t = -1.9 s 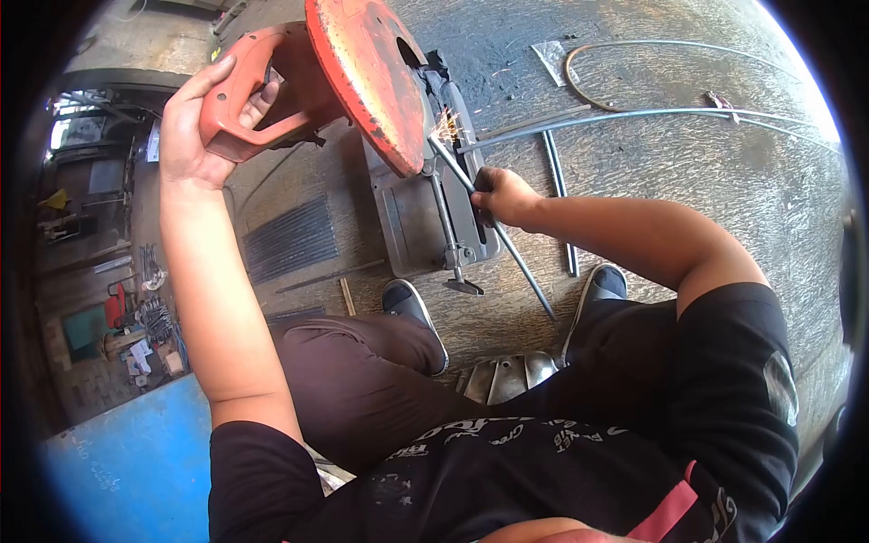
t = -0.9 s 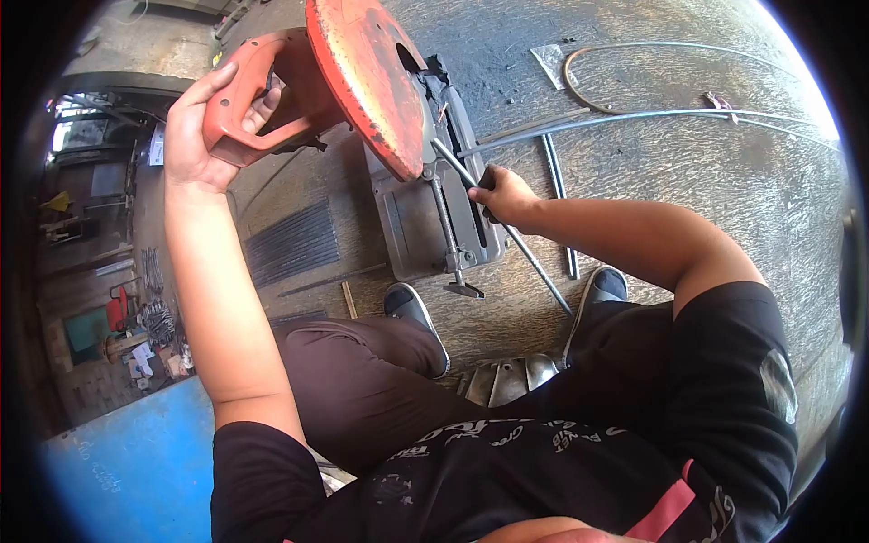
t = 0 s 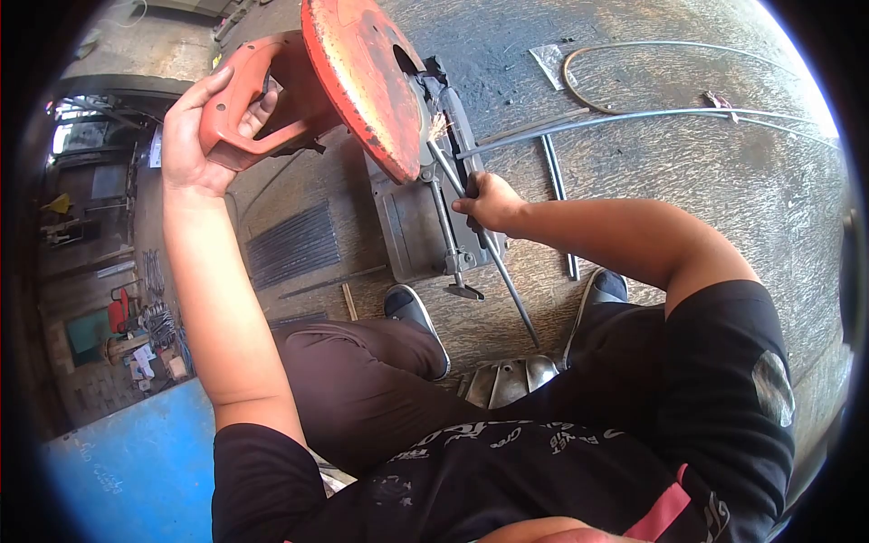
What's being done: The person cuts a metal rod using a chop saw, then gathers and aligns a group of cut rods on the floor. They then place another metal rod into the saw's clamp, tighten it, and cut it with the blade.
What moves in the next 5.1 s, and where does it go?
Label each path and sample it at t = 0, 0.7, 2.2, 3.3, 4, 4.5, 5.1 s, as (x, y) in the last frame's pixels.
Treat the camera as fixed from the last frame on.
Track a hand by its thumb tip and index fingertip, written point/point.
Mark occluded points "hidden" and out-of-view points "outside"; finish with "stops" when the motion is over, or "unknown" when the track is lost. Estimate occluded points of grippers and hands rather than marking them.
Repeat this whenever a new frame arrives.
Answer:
short steel rod: (486, 238) (481, 245) (487, 245) (493, 227) (533, 186) (570, 98) (566, 98)
right hand: (457, 205)/(470, 203) (458, 205)/(461, 213) (461, 198)/(457, 212) (457, 196)/(469, 197) (489, 152)/(499, 163) (487, 112)/(499, 110) (480, 117)/(494, 118)

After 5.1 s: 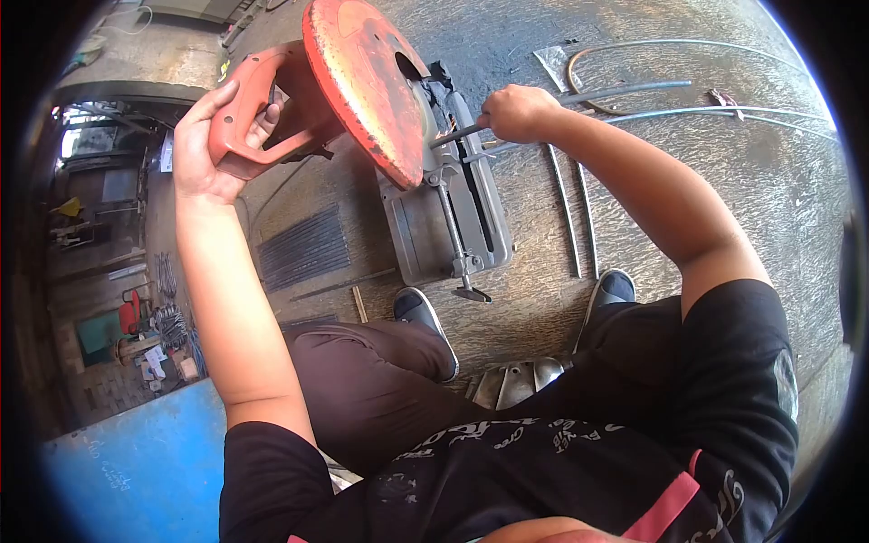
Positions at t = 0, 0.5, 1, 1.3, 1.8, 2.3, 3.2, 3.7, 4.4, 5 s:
chop saw with orange head: (356, 103) (354, 103) (355, 102) (355, 102) (354, 104) (354, 103) (357, 101) (357, 101) (357, 100) (323, 102)
short steel rod: (568, 100) (571, 104) (571, 105) (570, 106) (569, 106) (569, 108) (571, 103) (570, 100) (569, 98) (486, 111)
right hand: (483, 122)/(497, 122) (484, 124)/(496, 126) (484, 125)/(497, 127) (485, 126)/(496, 129) (485, 126)/(496, 127) (487, 126)/(496, 128) (486, 127)/(499, 129) (485, 124)/(498, 127) (487, 122)/(498, 124) (471, 84)/(494, 130)

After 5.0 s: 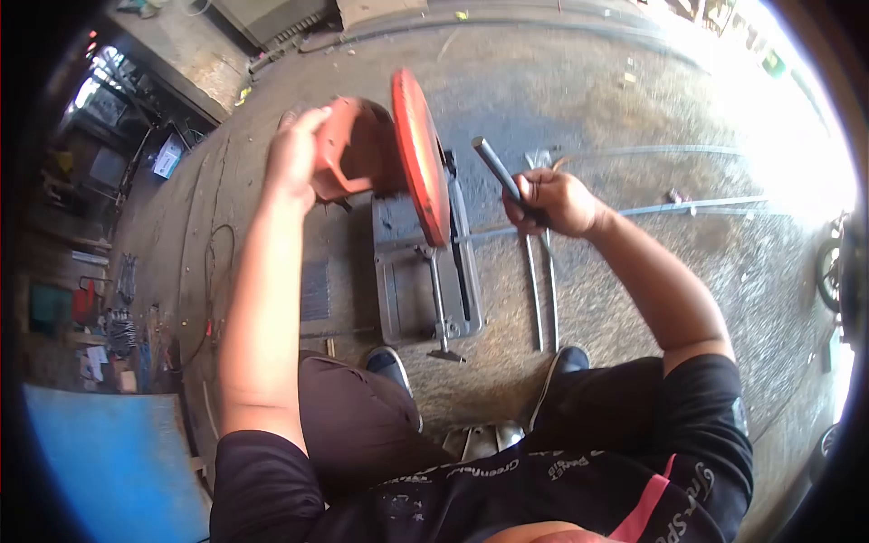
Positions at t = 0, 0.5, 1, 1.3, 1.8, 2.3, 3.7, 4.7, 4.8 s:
chop saw with orange head: (405, 160) (419, 147) stops
short steel rod: (519, 198) (292, 326) (220, 346) (201, 380) (276, 302) (454, 63) (156, 328) (277, 263) (280, 264)
left hand: (326, 106)/(322, 104) (202, 279)/(263, 234) (71, 325)/(105, 264) unknown
right hand: (516, 179)/(519, 212) (289, 232)/(294, 314) (283, 379)/(292, 359) (289, 398)/(302, 381) (313, 399)/(310, 381) (678, 95)/(613, 70) (161, 347)/(165, 314) (294, 258)/(294, 256) (297, 258)/(296, 256)

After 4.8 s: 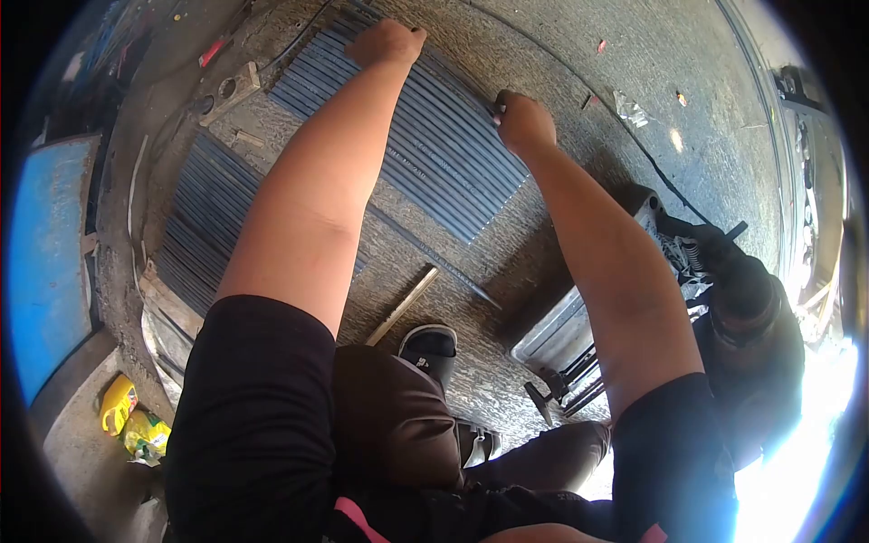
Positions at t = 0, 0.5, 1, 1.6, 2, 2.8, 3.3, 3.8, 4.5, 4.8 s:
left hand: (420, 32)/(390, 40) (415, 39)/(389, 17) (422, 41)/(401, 23) (416, 40)/(397, 30) (413, 47)/(402, 33) stops
right hand: (504, 117)/(502, 107) (509, 120)/(500, 108) (525, 130)/(517, 119) (511, 129)/(508, 123) (535, 146)/(536, 141) (521, 162)/(523, 160) (520, 162)/(523, 160) (511, 168)/(513, 166) (498, 176)/(500, 177) (495, 175)/(498, 176)

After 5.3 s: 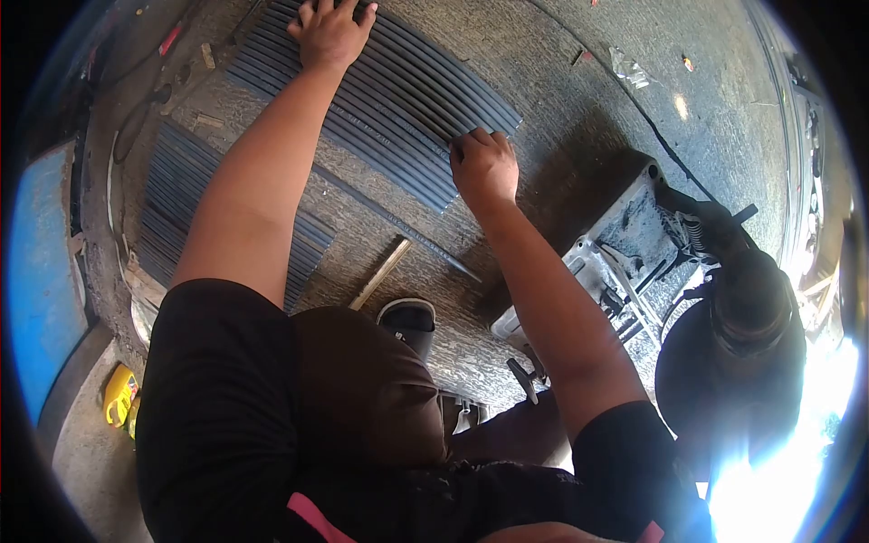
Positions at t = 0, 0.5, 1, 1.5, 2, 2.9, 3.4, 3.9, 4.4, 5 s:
short steel rod: (391, 219) (391, 219) (391, 219) (391, 219) (391, 219) (391, 219) (391, 219) (386, 218) (361, 177) (348, 146)
right hand: (457, 147)/(459, 151) (446, 155)/(448, 159) (439, 160)/(441, 161) (424, 173)/(427, 172) (412, 180)/(416, 182) (412, 182)/(414, 179) (412, 194)/(422, 190) (469, 311)/(485, 300) (472, 306)/(484, 294) (472, 305)/(485, 294)

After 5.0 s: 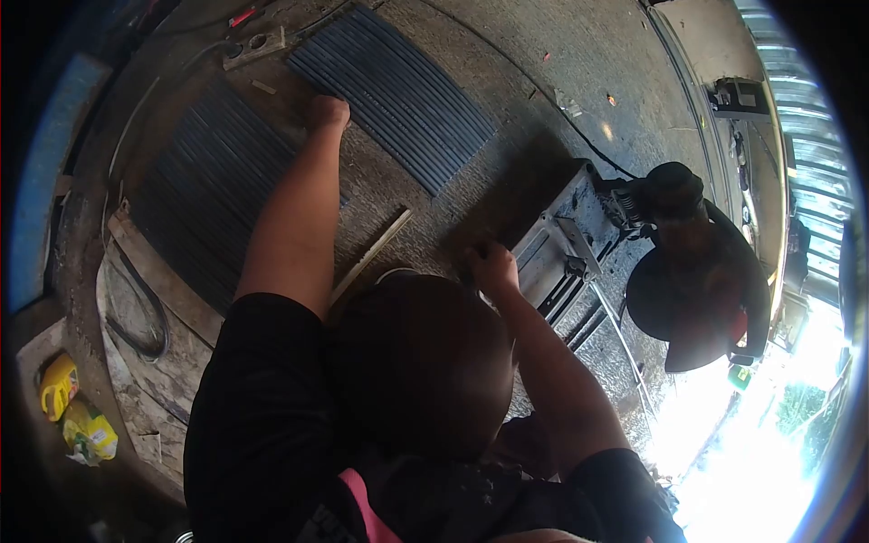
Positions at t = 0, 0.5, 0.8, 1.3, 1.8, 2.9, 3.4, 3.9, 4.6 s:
short steel rod: (367, 138) (368, 136) (366, 133) (366, 130) (365, 138) (631, 205) (570, 222) (545, 227) (542, 222)
long steel rod: (621, 337) (621, 337) (621, 337) (621, 337) (621, 337) (621, 337) (621, 337) (649, 371) (639, 365)
left hand: (340, 100)/(342, 116) (341, 101)/(338, 113) (341, 102)/(341, 112) (342, 97)/(336, 113) (325, 97)/(336, 108) (669, 188)/(651, 195) (561, 178)/(553, 183) (519, 183)/(521, 192) (527, 179)/(523, 192)
right hand: (469, 251)/(477, 249) (475, 256)/(485, 252) (472, 257)/(484, 253) (467, 253)/(477, 246) (415, 196)/(418, 206) (620, 236)/(616, 232) (579, 246)/(570, 246) (603, 307)/(588, 304) (590, 297)/(580, 293)

